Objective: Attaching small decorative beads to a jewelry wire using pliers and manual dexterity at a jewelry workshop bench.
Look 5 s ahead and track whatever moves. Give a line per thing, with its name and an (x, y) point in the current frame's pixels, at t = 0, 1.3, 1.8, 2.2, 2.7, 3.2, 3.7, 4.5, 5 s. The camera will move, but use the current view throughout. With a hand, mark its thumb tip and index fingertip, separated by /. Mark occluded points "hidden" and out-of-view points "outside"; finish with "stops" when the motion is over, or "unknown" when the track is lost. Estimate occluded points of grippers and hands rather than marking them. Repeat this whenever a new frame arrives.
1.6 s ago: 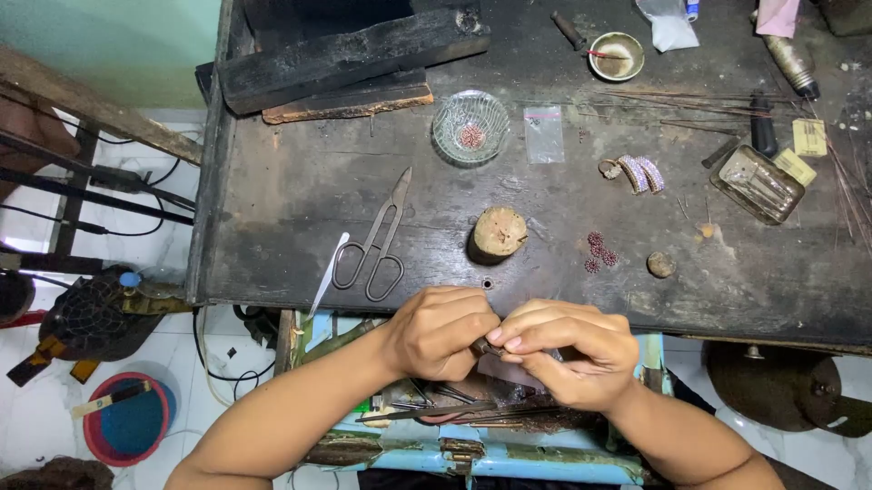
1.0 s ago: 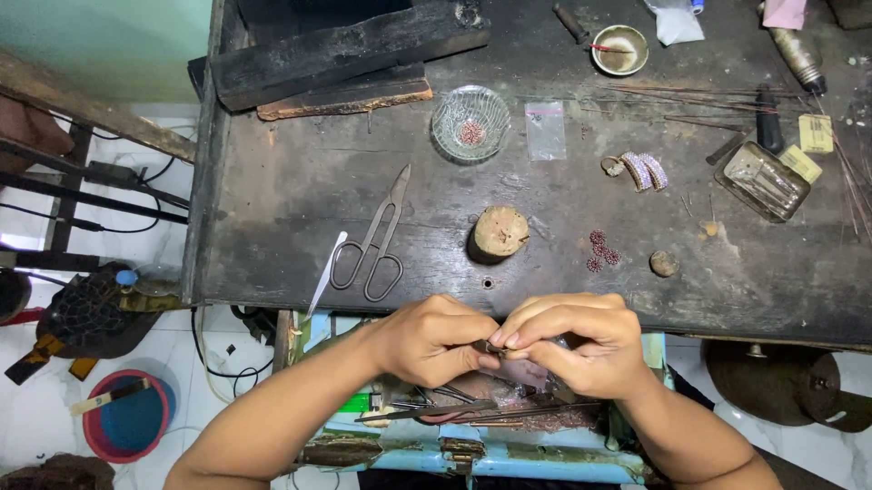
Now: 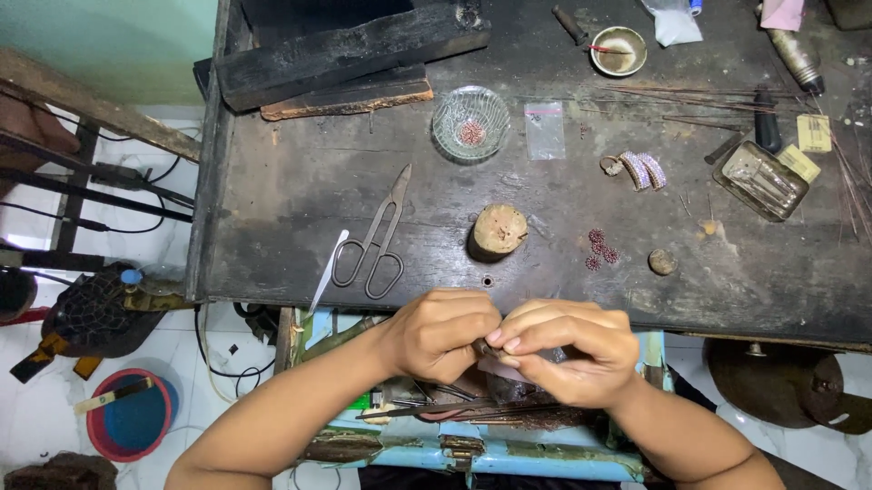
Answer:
small red-handled pliers: (482, 347) (481, 351) (479, 344) (479, 343) (478, 342) (480, 341) (480, 342) (479, 339) (435, 263)
left hand: (476, 324)/(488, 339) (474, 329)/(478, 344) (466, 322)/(482, 333) (463, 319)/(481, 329) (469, 318)/(482, 325) (467, 319)/(481, 327) (471, 319)/(480, 326) (468, 319)/(482, 322) (446, 252)/(457, 253)
right hand: (510, 358)/(511, 349) (502, 359)/(513, 355) (497, 366)/(513, 340) (498, 359)/(512, 341) (505, 351)/(512, 345) (505, 354)/(512, 346) (513, 353)/(511, 348) (504, 356)/(511, 342) (557, 249)/(557, 244)

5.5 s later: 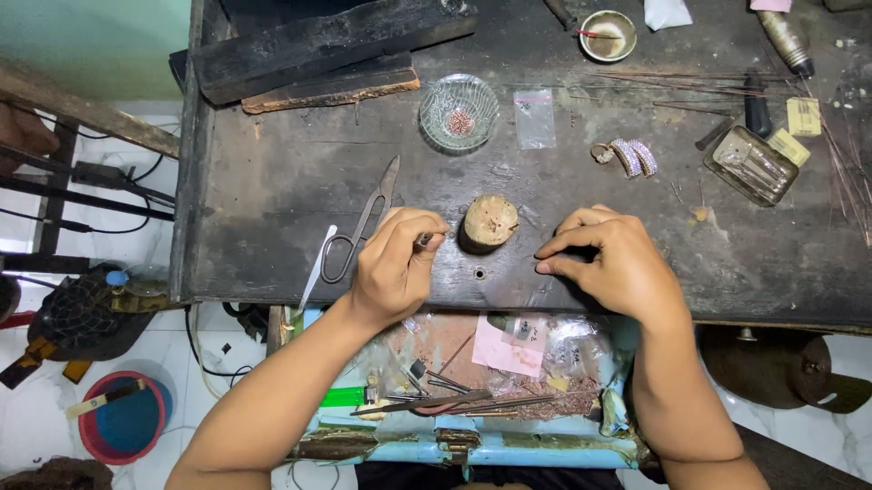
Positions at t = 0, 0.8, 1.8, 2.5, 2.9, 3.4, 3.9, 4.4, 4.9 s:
small red-handled pliers: (422, 241) (421, 239) (466, 274) (470, 293) (477, 304) (481, 305) (479, 312) stops
small jewelry wire piece: hidden hidden (503, 251) (493, 285) (498, 301) (502, 301) (501, 307) stops
left hand: (437, 234)/(442, 234) (435, 234)/(438, 221) (467, 286)/(497, 280) (484, 302)/(502, 301) (479, 309)/(496, 306) (479, 308)/(499, 305) (478, 315)/(498, 314) (484, 330)/(497, 316) (482, 317)/(501, 313)
right hand: (545, 265)/(541, 256) (523, 296)/(528, 282) (517, 244)/(511, 248) (504, 273)/(500, 281) (512, 288)/(507, 272) (511, 293)/(520, 263) (529, 282)/(508, 303) (510, 301)/(514, 321) (509, 294)/(516, 322)

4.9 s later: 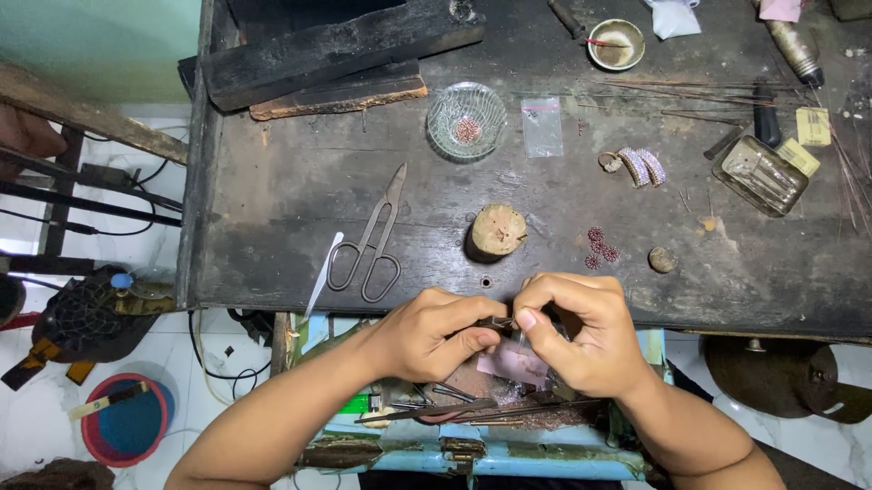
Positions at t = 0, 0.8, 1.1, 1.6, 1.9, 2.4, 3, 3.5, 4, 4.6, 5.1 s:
small red-handled pliers: (490, 323) (488, 339) (486, 345) (481, 349) (478, 347) (484, 336) (483, 335) (489, 330) stops
small jewelry wire piece: (512, 323) (514, 342) (511, 351) (501, 353) (493, 353) (503, 339) (504, 337) (515, 332) stops
left hand: (491, 327)/(510, 323) (494, 353)/(491, 349) (493, 362)/(488, 354) (487, 362)/(495, 357) (482, 357)/(509, 339) (493, 349)/(496, 340) (495, 349)/(492, 343) (499, 348)/(507, 334) (498, 341)/(500, 336) (500, 343)/(507, 331) (496, 339)/(498, 335)
right hand: (520, 305)/(526, 333) (522, 328)/(536, 354) (520, 335)/(538, 358) (517, 340)/(513, 353) (515, 347)/(503, 352) (515, 330)/(517, 341) (514, 324)/(508, 333) (521, 321)/(527, 332) (522, 314)/(517, 328) (520, 315)/(536, 335) (526, 310)/(521, 335)

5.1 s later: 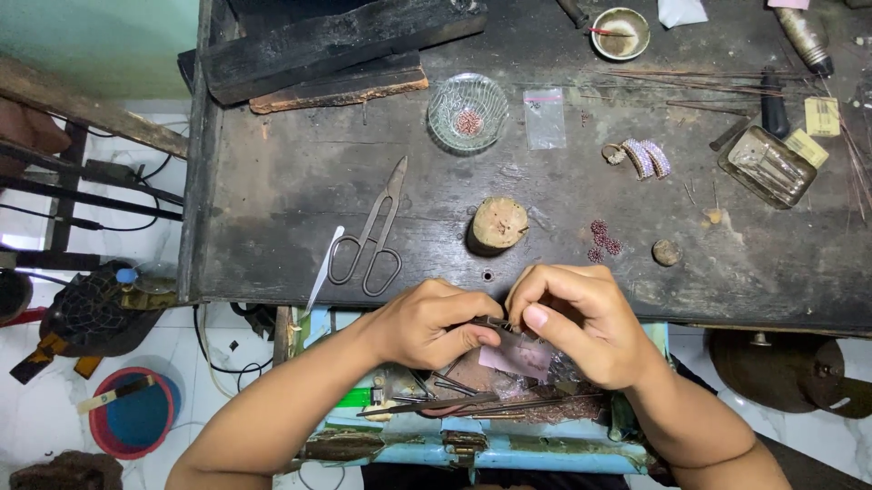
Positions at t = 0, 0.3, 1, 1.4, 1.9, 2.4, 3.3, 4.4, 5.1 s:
small red-handled pliers: (489, 321) (487, 326) (483, 344) (486, 349) (481, 345) (484, 339) (490, 310) (481, 338) (476, 347)
small jewelry wire piece: (512, 327) (509, 328) (504, 346) (503, 352) (499, 348) (501, 343) (510, 313) (494, 344) (492, 355)
left hand: (495, 332)/(497, 328) (496, 337)/(496, 335) (493, 361)/(465, 350) (495, 367)/(461, 356) (493, 353)/(488, 353) (496, 349)/(490, 349) (494, 311)/(509, 295) (490, 317)/(490, 325) (485, 330)/(489, 326)
right hand: (524, 302)/(520, 328) (520, 312)/(529, 338) (513, 337)/(530, 355) (514, 344)/(527, 360) (513, 344)/(511, 348) (512, 342)/(511, 345) (531, 313)/(531, 310) (489, 345)/(496, 342) (497, 350)/(504, 355)

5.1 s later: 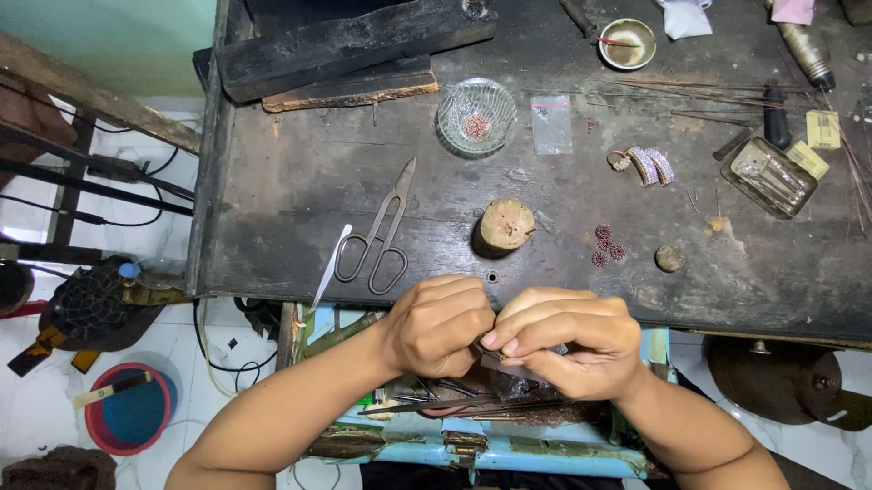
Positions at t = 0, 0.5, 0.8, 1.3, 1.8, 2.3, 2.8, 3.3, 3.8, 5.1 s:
small red-handled pliers: (480, 348) (480, 352) (482, 347) (482, 351) (483, 347) (494, 299) (494, 296) (498, 301) (497, 306) (498, 330)
small jewelry wire piece: (496, 357) (497, 359) (497, 351) (497, 358) (497, 353) (509, 316) (519, 282) (520, 292) (517, 301) (519, 331)
left hand: (489, 332)/(492, 329) (493, 333)/(494, 332) (487, 330)/(495, 332) (492, 330)/(492, 331) (474, 322)/(478, 334) (497, 306)/(509, 294) (498, 303)/(517, 304) (503, 311)/(520, 311) (496, 314)/(508, 322) (504, 340)/(505, 333)
right hand: (501, 352)/(508, 357) (495, 361)/(508, 363) (495, 362)/(509, 348) (500, 356)/(506, 359) (513, 353)/(510, 348) (556, 268)/(552, 273) (531, 274)/(529, 274) (533, 277)/(530, 264) (528, 286)/(527, 270) (526, 320)/(525, 324)

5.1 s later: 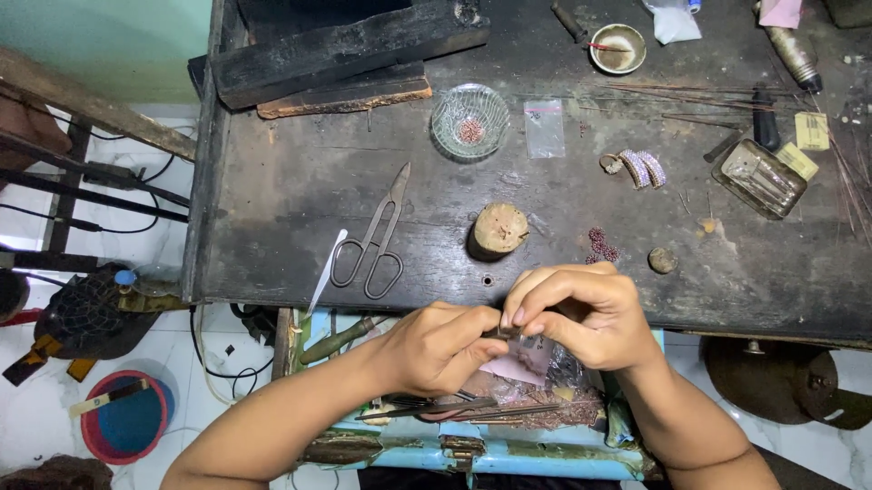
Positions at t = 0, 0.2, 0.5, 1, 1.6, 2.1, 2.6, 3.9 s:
small red-handled pliers: (495, 332) (496, 307) (490, 288) (492, 303) (488, 327) (480, 345) (484, 340) (477, 362)
small jewelry wire piece: (515, 332) (514, 305) (512, 281) (507, 299) (501, 325) (492, 347) (496, 344) (490, 368)
left hand: (500, 342)/(502, 335) (494, 315)/(510, 298) (480, 294)/(501, 276) (488, 309)/(506, 290) (486, 331)/(510, 310) (493, 332)/(476, 340) (496, 332)/(479, 340) (492, 361)/(471, 358)
right hand: (522, 321)/(521, 325) (523, 300)/(522, 302) (545, 283)/(548, 283) (516, 297)/(524, 300) (504, 325)/(512, 324) (494, 346)/(500, 343) (501, 335)/(503, 343) (500, 358)/(503, 361)

